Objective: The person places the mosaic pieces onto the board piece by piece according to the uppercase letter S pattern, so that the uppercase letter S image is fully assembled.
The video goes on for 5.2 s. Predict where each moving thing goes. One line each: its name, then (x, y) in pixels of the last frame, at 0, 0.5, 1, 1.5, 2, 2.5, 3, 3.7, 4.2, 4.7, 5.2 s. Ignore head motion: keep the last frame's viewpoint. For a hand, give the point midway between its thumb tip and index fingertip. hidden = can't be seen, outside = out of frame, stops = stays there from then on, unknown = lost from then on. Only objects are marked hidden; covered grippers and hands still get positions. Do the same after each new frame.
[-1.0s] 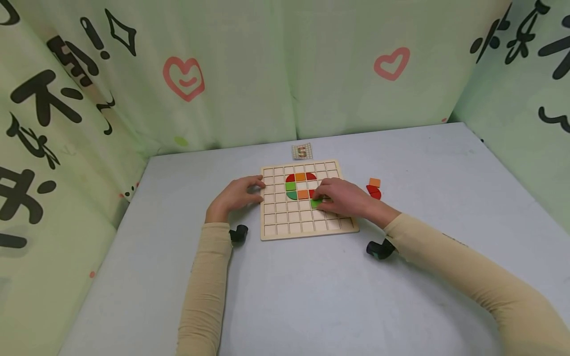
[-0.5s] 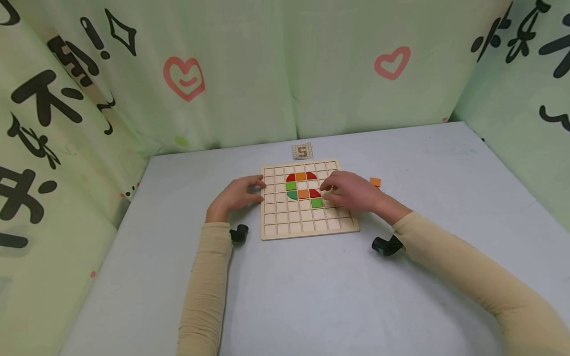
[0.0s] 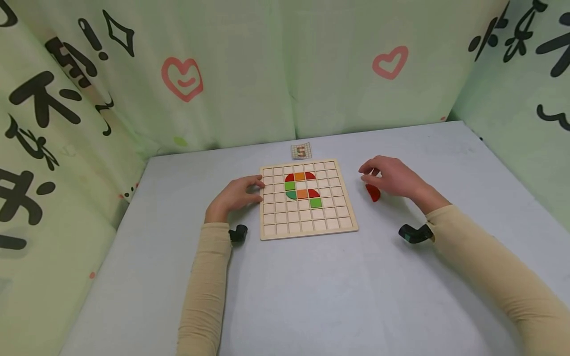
red quarter-circle tile: (371, 188) (370, 187) (366, 188) (362, 187) (362, 192) (360, 193) (355, 195) (357, 196) (333, 204) (319, 213) (316, 213)
right hand: (368, 177) (378, 186) (372, 190) (369, 190) (367, 193) (367, 195) (361, 195) (363, 198) (339, 207) (326, 214) (325, 213)

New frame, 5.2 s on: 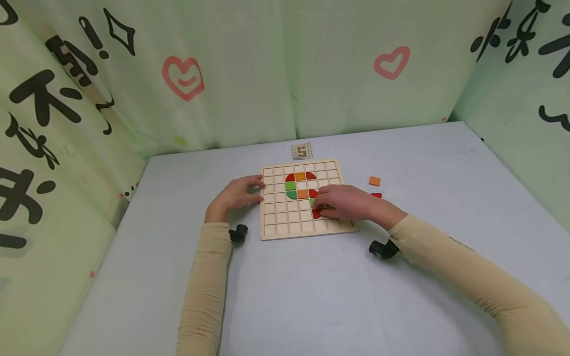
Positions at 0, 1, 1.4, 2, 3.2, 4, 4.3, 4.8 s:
orange square tile: (374, 181) (374, 181) (374, 181) (374, 180) (368, 177) (309, 210) (304, 214) (304, 215)
right hand: (325, 213) (361, 181) (388, 180) (381, 182) (373, 179) (314, 211) (311, 214) (312, 216)

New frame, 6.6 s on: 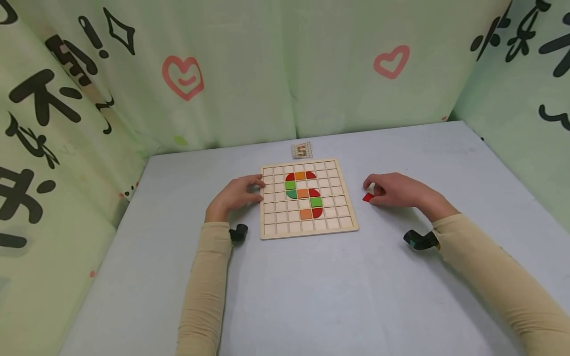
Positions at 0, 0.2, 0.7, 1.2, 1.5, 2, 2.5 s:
red quarter-circle tile: (368, 197) (366, 199) (363, 191) (313, 207) (294, 213) stops
right hand: (375, 197) (373, 200) (371, 194) (323, 208) (303, 214) stops

